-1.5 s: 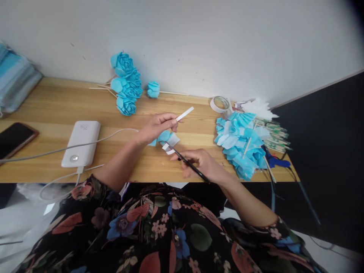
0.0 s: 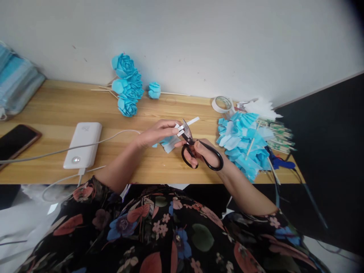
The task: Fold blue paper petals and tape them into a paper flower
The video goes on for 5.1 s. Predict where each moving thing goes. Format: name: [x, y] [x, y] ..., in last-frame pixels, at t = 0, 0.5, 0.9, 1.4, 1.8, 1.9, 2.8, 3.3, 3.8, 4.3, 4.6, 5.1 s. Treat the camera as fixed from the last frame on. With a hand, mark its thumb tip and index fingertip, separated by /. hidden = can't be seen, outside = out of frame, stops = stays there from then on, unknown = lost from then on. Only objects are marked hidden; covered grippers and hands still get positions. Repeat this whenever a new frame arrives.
black-handled scissors: [195, 146] [195, 148] [190, 152] [196, 153] [196, 151] [197, 151] [196, 149] [196, 149] [196, 150] [194, 164] [211, 155] [201, 160]
thin white tape roll: [189, 123] [189, 120] [186, 118] [185, 120] [186, 122] [186, 123] [186, 121] [187, 121] [188, 121] [171, 112] [175, 116] [187, 111]
left hand: [180, 131]/[185, 137] [179, 133]/[185, 135] [181, 126]/[184, 131] [179, 124]/[177, 133] [181, 128]/[176, 136] [181, 128]/[176, 136] [179, 128]/[178, 136] [179, 129]/[176, 137] [177, 131]/[174, 137] [173, 119]/[175, 120] [176, 123]/[175, 126] [184, 116]/[190, 113]
right hand: [194, 141]/[175, 149] [193, 140]/[174, 149] [184, 154]/[172, 158] [200, 155]/[176, 155] [195, 151]/[179, 156] [195, 150]/[179, 156] [194, 148]/[178, 156] [192, 147]/[186, 162] [195, 145]/[182, 158] [187, 179]/[178, 156] [218, 158]/[206, 147] [205, 161]/[199, 156]

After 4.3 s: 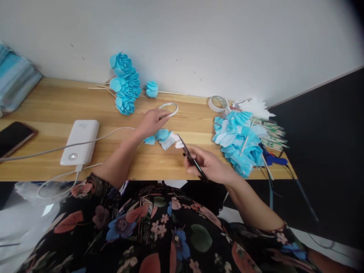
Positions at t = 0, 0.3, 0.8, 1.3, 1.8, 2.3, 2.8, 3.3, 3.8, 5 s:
black-handled scissors: [191, 159] [208, 153] [198, 159] [196, 148] [211, 152] stops
thin white tape roll: [168, 110] [173, 115] [184, 110] stops
blue and white paper piece: [163, 135] [163, 135] [163, 135] [163, 135] [163, 135] [160, 131] [170, 119] [171, 120] [170, 121] [174, 116]
small folded blue petal: [150, 140] [150, 140] [150, 140] [150, 140] [150, 140] [146, 138] [153, 140] [144, 135] [145, 136] [129, 128]
small folded blue petal: hidden hidden hidden hidden [151, 128] [151, 128] [154, 128] [149, 131] [150, 131] [131, 122]
left hand: [170, 117]/[172, 118] [173, 121]/[173, 124] [181, 114]/[187, 112] [158, 125]/[165, 121] [149, 167]/[156, 167] [137, 148]/[144, 145] [153, 143]/[158, 134] [143, 130]/[144, 134] [143, 127]/[148, 119] [165, 105]/[165, 121]
right hand: [183, 173]/[175, 152] [213, 153]/[203, 144] [202, 157]/[195, 154] [197, 141]/[191, 137] [163, 129]/[159, 125] [159, 127]/[157, 123] [173, 110]/[173, 109] [172, 108]/[171, 109] [171, 110]/[170, 111] [178, 106]/[177, 99]

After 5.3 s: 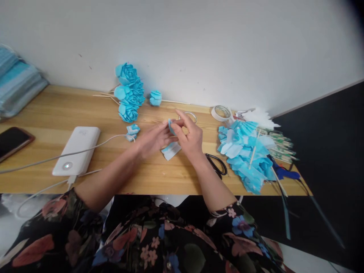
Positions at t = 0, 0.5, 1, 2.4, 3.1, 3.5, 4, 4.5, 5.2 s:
blue and white paper piece: [172, 127] [162, 131] [173, 124] [163, 127] [165, 120] [169, 122] stops
left hand: [171, 119]/[179, 127] [161, 113]/[169, 116] [165, 113]/[176, 118] [169, 126]/[168, 115] [166, 124]/[164, 112] [168, 127]/[168, 111] [171, 126]/[166, 108] [166, 125]/[165, 108] [162, 123]/[165, 109]
right hand: [173, 123]/[171, 111] [178, 122]/[173, 116] [179, 121]/[180, 123] [169, 134]/[163, 131] [169, 129]/[167, 128] [171, 128]/[173, 119] [173, 125]/[176, 115] [171, 126]/[173, 122] [173, 124]/[174, 125]

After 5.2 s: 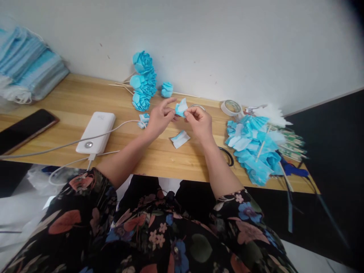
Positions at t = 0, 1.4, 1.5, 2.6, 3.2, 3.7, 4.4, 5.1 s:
blue and white paper piece: [181, 108] [181, 111] [182, 113] [186, 128] [187, 128] [186, 125] [188, 121] [185, 116]
left hand: [173, 112]/[177, 99] [181, 113]/[178, 119] [181, 115]/[178, 121] [185, 129]/[178, 134] [185, 125]/[181, 133] [186, 120]/[179, 131] [184, 120]/[178, 130] [184, 115]/[179, 122]
right hand: [184, 113]/[185, 115] [187, 109]/[188, 100] [185, 112]/[187, 99] [191, 120]/[188, 121] [192, 122]/[187, 124] [198, 120]/[189, 119] [184, 122]/[188, 126] [186, 124]/[189, 123]

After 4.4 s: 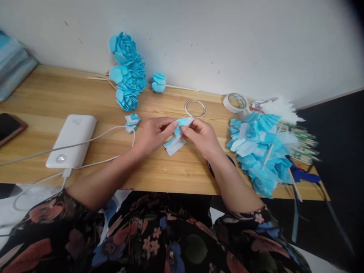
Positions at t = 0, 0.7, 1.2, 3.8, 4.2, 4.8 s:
blue and white paper piece: [182, 125] [178, 119] [180, 121] [190, 120] [184, 122] [183, 124]
left hand: [178, 124]/[170, 135] [177, 117]/[172, 126] [181, 121]/[173, 129] unknown
right hand: [177, 127]/[183, 130] [179, 128]/[183, 127] [182, 127]/[184, 128] [189, 120]/[191, 126] [184, 122]/[189, 129] [181, 123]/[186, 130]

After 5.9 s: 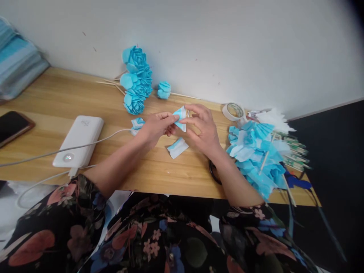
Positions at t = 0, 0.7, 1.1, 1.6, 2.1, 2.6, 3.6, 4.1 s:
blue and white paper piece: [180, 118] [183, 122] [183, 122] [181, 125] [182, 129] [181, 127] [181, 127] [181, 124]
left hand: [180, 117]/[175, 124] [182, 122]/[177, 129] [183, 123]/[178, 130] [182, 127]/[178, 132] [183, 130]/[179, 135] [184, 128]/[180, 133] [184, 129]/[179, 132] [184, 125]/[178, 130]
right hand: [185, 127]/[178, 124] [182, 125]/[187, 128] [182, 127]/[184, 118] [184, 128]/[182, 124] [188, 126]/[184, 126] [190, 127]/[179, 125] [184, 129]/[189, 132] [188, 123]/[189, 128]

